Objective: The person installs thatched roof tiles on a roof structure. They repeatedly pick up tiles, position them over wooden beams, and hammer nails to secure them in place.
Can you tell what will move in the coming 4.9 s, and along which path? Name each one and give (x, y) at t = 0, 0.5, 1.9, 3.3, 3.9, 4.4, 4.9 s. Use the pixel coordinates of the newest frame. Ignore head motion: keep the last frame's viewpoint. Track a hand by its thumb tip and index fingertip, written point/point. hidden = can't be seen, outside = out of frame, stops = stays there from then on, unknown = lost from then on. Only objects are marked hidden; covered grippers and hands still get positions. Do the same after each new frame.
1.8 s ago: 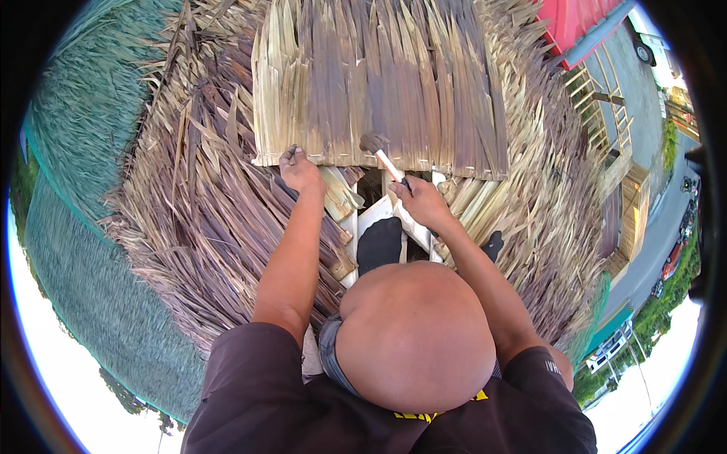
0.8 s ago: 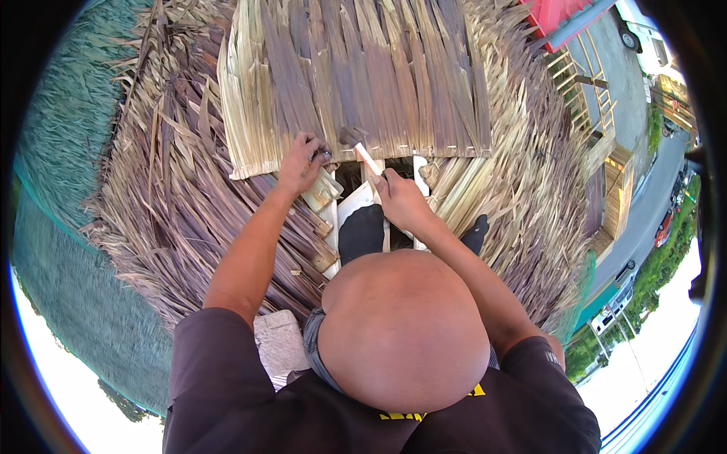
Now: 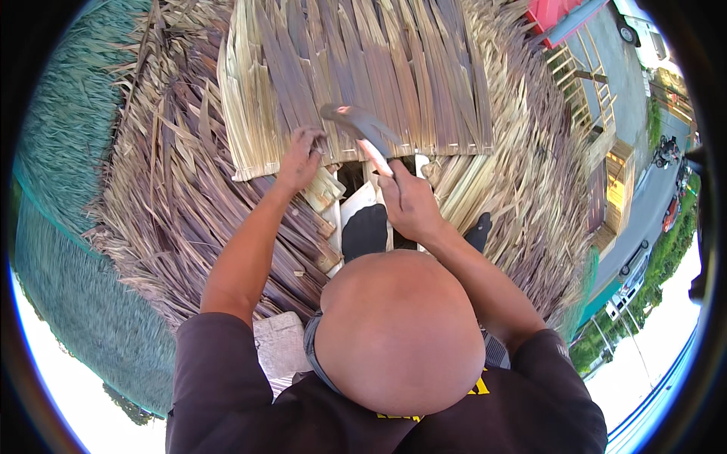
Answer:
claw hammer with white and black handle: (375, 154) (366, 167) (519, 413) (656, 325) (599, 165) (458, 170) (458, 162)
tan thatch tile with pale patches: hidden hidden (429, 451) (610, 408) (614, 34) (371, 78) (380, 77)
left hand: (319, 152)/(323, 137) (311, 147)/(319, 125) (552, 364)/(557, 365) (671, 326)/(673, 319) outside (349, 181)/(362, 175) (378, 164)/(383, 159)
right hand: (377, 183)/(386, 181) (375, 181)/(387, 190) (510, 411)/(498, 409) (634, 332)/(646, 335) (580, 160)/(590, 147) (443, 164)/(445, 175) (436, 160)/(448, 168)

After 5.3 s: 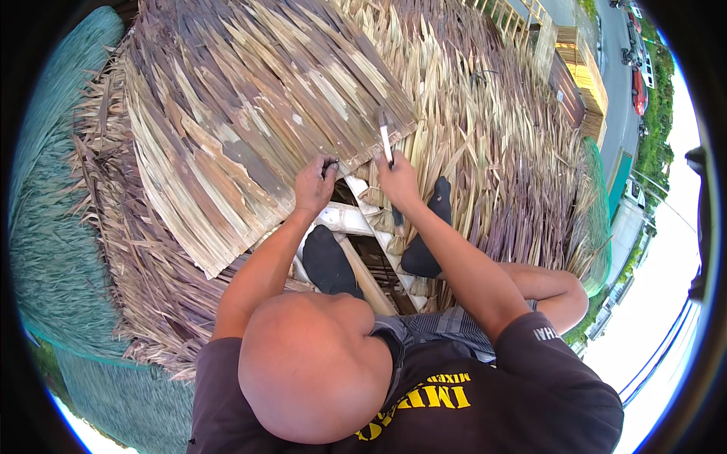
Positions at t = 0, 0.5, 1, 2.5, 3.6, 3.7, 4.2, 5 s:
claw hammer with white and black handle: (387, 151) (371, 195) (386, 190) (341, 195) (292, 227) (292, 227) (294, 214) (498, 193)
left hand: (335, 168)/(332, 161) (341, 173)/(336, 165) (337, 180)/(335, 160) (322, 208)/(317, 199) (270, 228)/(265, 220) (269, 229)/(265, 220) (260, 231)/(256, 213) (412, 187)/(427, 177)
right hand: (376, 158)/(387, 164) (376, 205)/(381, 208) (377, 209)/(385, 206) (344, 172)/(331, 191) (303, 238)/(315, 229) (303, 237)/(315, 229) (295, 232)/(307, 225) (526, 187)/(467, 200)

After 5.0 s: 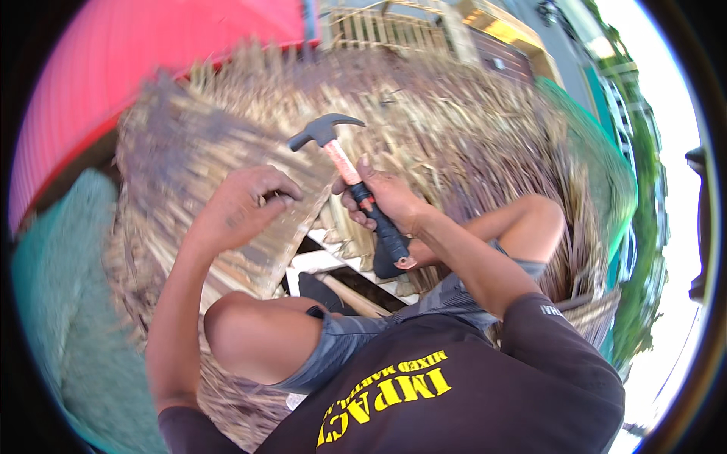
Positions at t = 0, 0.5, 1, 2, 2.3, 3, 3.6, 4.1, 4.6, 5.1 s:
claw hammer with white and black handle: (350, 176) (437, 178) (575, 244) (572, 352) (595, 361) (354, 164) (342, 207) (340, 205) (343, 218) (336, 236)
dark purple-gray thatch tile: (591, 323) (591, 323) (591, 323) (548, 395) (564, 405) (365, 65) (242, 225) (247, 230) (253, 234) (253, 236)
left hand: (279, 203)/(288, 194) (456, 225)/(457, 213) (536, 248)/(535, 246) (523, 316)/(527, 312) (523, 316)/(528, 311) (229, 79)/(228, 74) (262, 301)/(260, 301) (286, 297)/(284, 295) (319, 239)/(316, 234) (320, 240)/(315, 234)
right hand: (360, 158)/(339, 194) (432, 220)/(438, 208) (565, 258)/(568, 261) (558, 357)/(564, 366) (587, 374)/(584, 374) (380, 137)/(362, 115) (326, 222)/(340, 221) (329, 222)/(341, 217) (338, 225)/(348, 234) (335, 245)/(346, 255)

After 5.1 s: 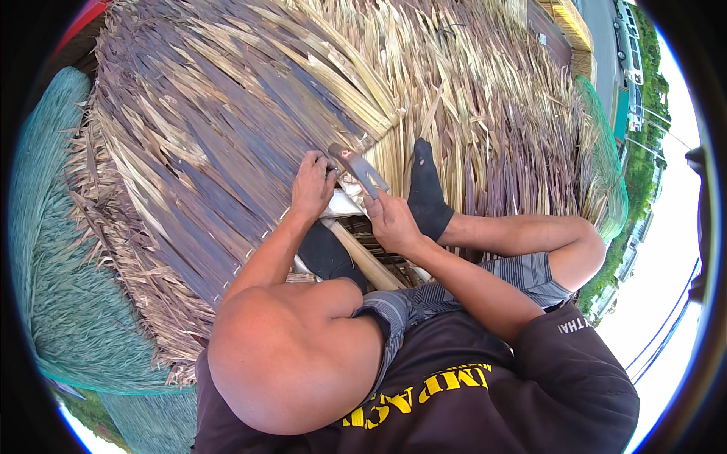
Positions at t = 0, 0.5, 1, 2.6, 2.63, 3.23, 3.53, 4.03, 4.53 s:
claw hammer with white and black handle: (363, 179) (354, 176) (413, 183) (329, 214) (327, 212) (315, 216) (307, 219) (317, 222) (296, 243)
dark purple-gray thatch tile: (241, 142) (241, 142) (241, 142) (241, 142) (241, 142) (247, 154) (245, 162) (241, 171) (234, 185)
left hand: (334, 174)/(329, 165) (333, 182)/(326, 154) (326, 127)/(324, 118) (250, 259)/(243, 257) (246, 268)/(240, 268) (235, 263)/(233, 262) (249, 271)/(245, 268) (278, 243)/(271, 239) (279, 242)/(272, 239)
right hand: (362, 193)/(368, 205) (356, 190)/(364, 198) (405, 200)/(401, 209) (340, 225)/(333, 217) (337, 224)/(332, 213) (319, 226)/(322, 213) (314, 228)/(325, 219) (324, 232)/(334, 222) (303, 250)/(310, 237)

